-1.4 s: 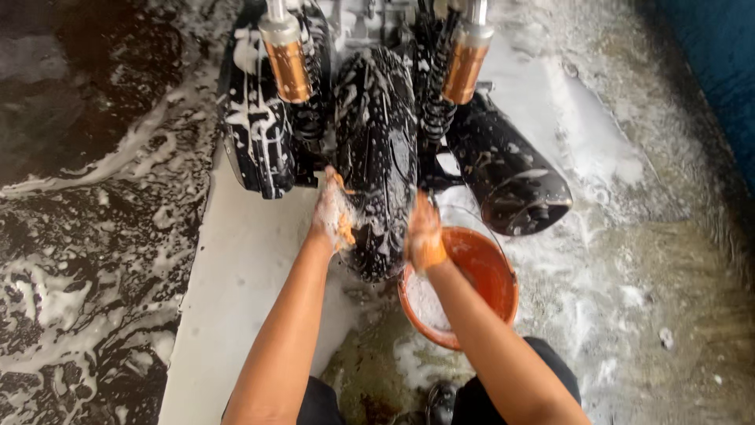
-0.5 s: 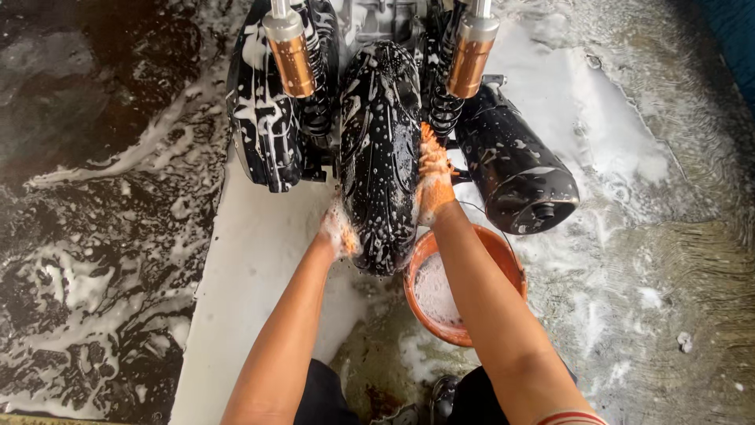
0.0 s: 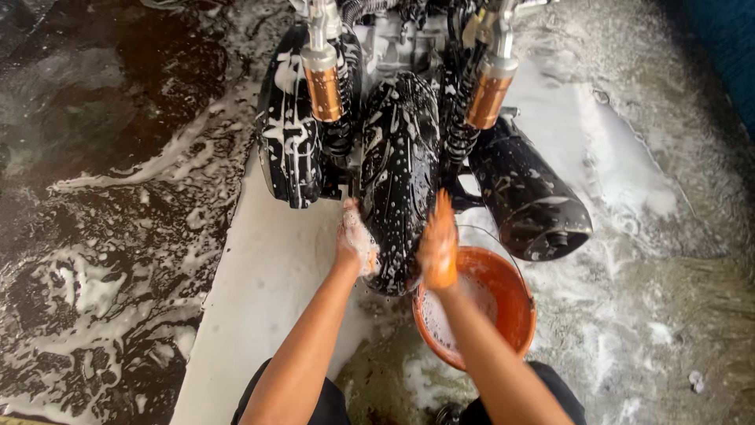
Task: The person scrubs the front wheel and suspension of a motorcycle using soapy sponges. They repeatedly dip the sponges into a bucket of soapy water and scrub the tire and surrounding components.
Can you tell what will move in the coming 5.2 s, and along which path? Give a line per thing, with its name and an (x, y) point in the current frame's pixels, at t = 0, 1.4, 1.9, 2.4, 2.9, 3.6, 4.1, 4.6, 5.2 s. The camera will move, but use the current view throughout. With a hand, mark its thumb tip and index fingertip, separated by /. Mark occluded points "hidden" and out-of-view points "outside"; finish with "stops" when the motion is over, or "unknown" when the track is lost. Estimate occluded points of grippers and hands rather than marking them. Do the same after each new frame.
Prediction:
orange shaggy sponge: (365, 244) (356, 213) (358, 215) (366, 223) (357, 223) (361, 209) (356, 225) (372, 231) (372, 230)
orange sponge wash mitt: (439, 242) (439, 208) (448, 204) (436, 225) (439, 230) (428, 238) (444, 217) (457, 212) (447, 211)
left hand: (344, 202)/(358, 203) (352, 171)/(359, 190) (370, 181)/(369, 186) (365, 193)/(366, 213) (363, 170)/(387, 184) (361, 186)/(364, 212) (364, 178)/(366, 200) (381, 209)/(385, 240) (364, 203)/(383, 236)
right hand: (456, 205)/(441, 180) (450, 187)/(436, 160) (442, 223)/(445, 187) (456, 196)/(447, 172) (459, 191)/(428, 172) (451, 207)/(439, 186) (450, 178)/(434, 170) (460, 176)/(442, 182) (454, 190)/(444, 173)

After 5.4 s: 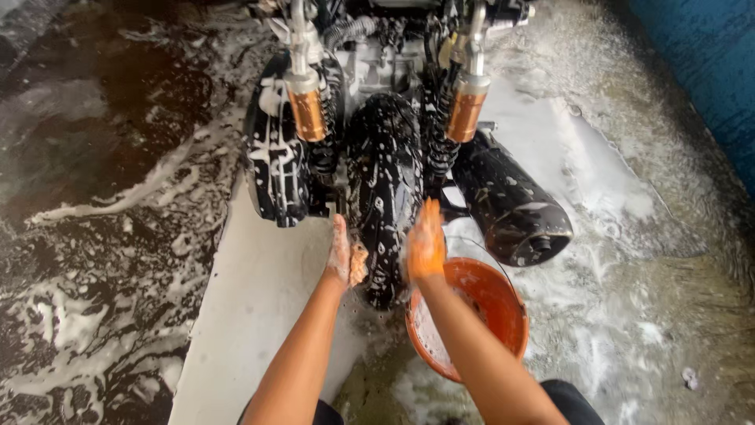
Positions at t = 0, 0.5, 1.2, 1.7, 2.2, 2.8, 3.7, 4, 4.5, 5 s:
orange shaggy sponge: (356, 260) (348, 276) (338, 247) (340, 263) (330, 248) (335, 252) (346, 242) (341, 250) (340, 260) (338, 239)
orange sponge wash mitt: (426, 242) (411, 229) (414, 256) (408, 215) (399, 248) (413, 232) (427, 227) (429, 215) (416, 233) (428, 239)
black motorcycle wheel: (385, 201) (376, 198) (378, 201) (373, 201) (369, 199) (373, 201) (380, 201) stops
left hand: (330, 214)/(351, 220) (334, 223)/(359, 226) (347, 193)/(384, 193) (328, 215)/(374, 222) (317, 210)/(358, 216) (349, 226)/(372, 210) (330, 216)/(338, 202) (345, 207)/(362, 217) (331, 230)/(347, 209) (336, 212)/(363, 204)
right hand: (436, 213)/(427, 190) (423, 208)/(406, 209) (426, 220)/(426, 208) (417, 207)/(401, 195) (414, 224)/(406, 207) (419, 210)/(401, 196) (418, 184)/(415, 189) (437, 182)/(424, 178) (422, 224)/(411, 209) (423, 199)/(410, 188)

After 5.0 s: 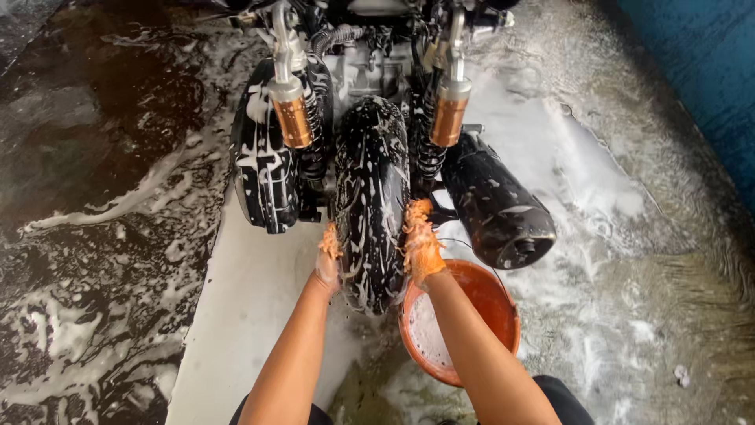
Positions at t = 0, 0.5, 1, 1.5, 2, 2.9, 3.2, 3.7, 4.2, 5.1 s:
orange shaggy sponge: (330, 243) (341, 233) (334, 242) (328, 235) (322, 234) (317, 270) (318, 277) (323, 267) (326, 271) (338, 277)
orange sponge wash mitt: (421, 242) (417, 285) (420, 247) (411, 241) (413, 255) (403, 309) (403, 313) (398, 299) (410, 265) (395, 279)
left hand: (328, 216)/(355, 208) (331, 214)/(342, 206) (333, 217)/(365, 202) (330, 218)/(350, 229) (335, 224)/(342, 211) (313, 253)/(318, 236) (319, 263)/(324, 250) (325, 261)/(319, 245) (322, 253)/(334, 236) (353, 289)/(332, 258)
right hand: (415, 202)/(402, 191) (428, 235)/(417, 219) (423, 226)/(412, 210) (418, 236)/(411, 230) (424, 231)/(421, 224) (413, 270)/(409, 261) (412, 271)/(409, 262) (408, 268)/(404, 258) (417, 252)/(411, 240) (408, 256)/(403, 242)

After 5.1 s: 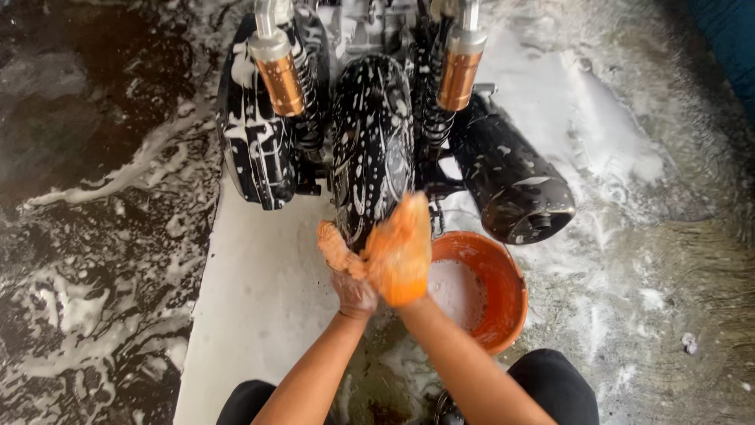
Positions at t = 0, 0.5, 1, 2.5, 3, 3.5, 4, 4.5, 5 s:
orange shaggy sponge: (339, 251) (344, 241) (344, 206) (342, 186) (335, 222) (332, 242) (333, 254) (339, 258) (334, 252)
orange sponge wash mitt: (399, 251) (401, 263) (404, 265) (399, 264) (402, 214) (412, 211) (413, 263) (417, 290) (416, 298)
left hand: (355, 263)/(332, 231) (361, 258)/(357, 229) (362, 225)/(351, 202) (358, 206)/(344, 181) (351, 224)/(352, 212) (330, 229)/(341, 217) (338, 226)/(354, 217) (333, 235)/(344, 225) (347, 236)/(336, 229)
right hand: (411, 228)/(406, 213) (400, 232)/(393, 208) (380, 219)/(389, 195) (417, 222)/(395, 210) (401, 195)/(392, 170) (416, 191)/(406, 173) (421, 230)/(403, 218) (427, 251)/(414, 245) (408, 263)/(400, 273)

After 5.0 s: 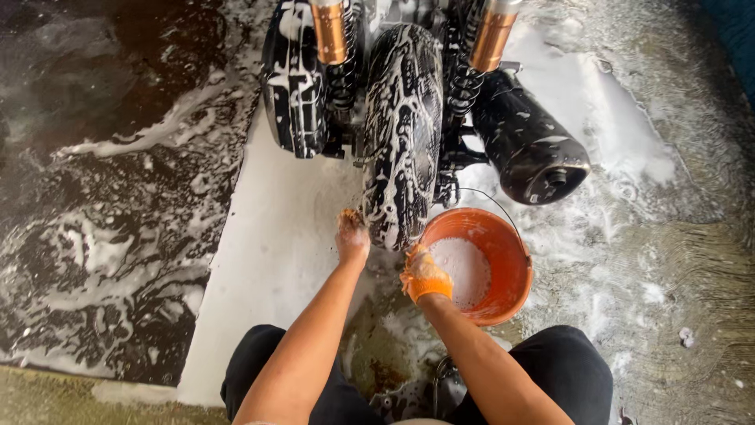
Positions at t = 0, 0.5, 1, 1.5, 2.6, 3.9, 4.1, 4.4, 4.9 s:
orange plastic bucket: (472, 267) (446, 298) (428, 305) (330, 302) (333, 227) (327, 230) stops
orange shaggy sponge: (350, 222) (363, 251) (375, 278) (277, 253) (278, 245) (327, 79) (322, 101) (336, 68) (336, 77)
orange sponge wash mitt: (425, 275) (409, 274) (403, 282) (355, 278) (335, 253) (378, 159) (374, 162) (373, 151) (400, 147)
left hand: (364, 208)/(354, 201) (399, 256)/(400, 263) (391, 283)/(385, 281) (295, 257)/(285, 242) (285, 226)/(274, 236) (348, 86)/(328, 50) (343, 117)/(329, 75) (341, 57)/(336, 22) (366, 85)/(367, 35)
right hand: (420, 241)/(411, 250) (391, 259)/(384, 255) (390, 291)/(384, 283) (336, 285)/(334, 279) (318, 258)/(316, 248) (384, 132)/(395, 112) (383, 127)/(395, 105) (402, 111)/(377, 85) (422, 101)/(407, 93)

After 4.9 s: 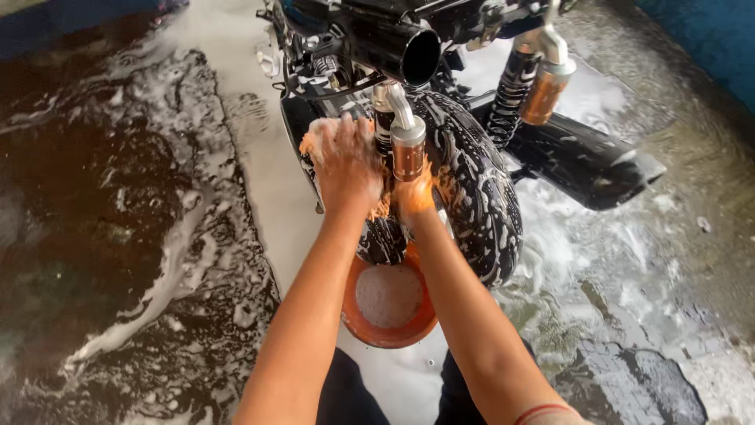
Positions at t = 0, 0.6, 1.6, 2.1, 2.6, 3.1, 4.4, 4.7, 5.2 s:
orange shaggy sponge: (348, 163) (363, 200) (355, 178) (355, 179) (356, 178) (354, 180) (361, 179) stops
orange sponge wash mitt: (416, 189) (411, 233) (430, 226) (423, 242) (422, 270) (421, 262) (444, 260) (414, 129) (413, 118)
left hand: (379, 158)/(360, 115) (390, 214)/(383, 172) (363, 171)/(348, 138) (362, 173)/(347, 138) (361, 175)/(346, 140) (364, 176)/(347, 142) (368, 161)/(356, 132) (363, 165)/(361, 152) (373, 168)/(365, 142)
right hand: (419, 142)/(398, 139) (397, 192)/(392, 190) (414, 204)/(421, 183) (409, 233)/(419, 209) (405, 245)/(406, 225) (407, 234)/(407, 223) (431, 227)/(423, 212) (389, 106)/(386, 93) (380, 105)/(384, 112)

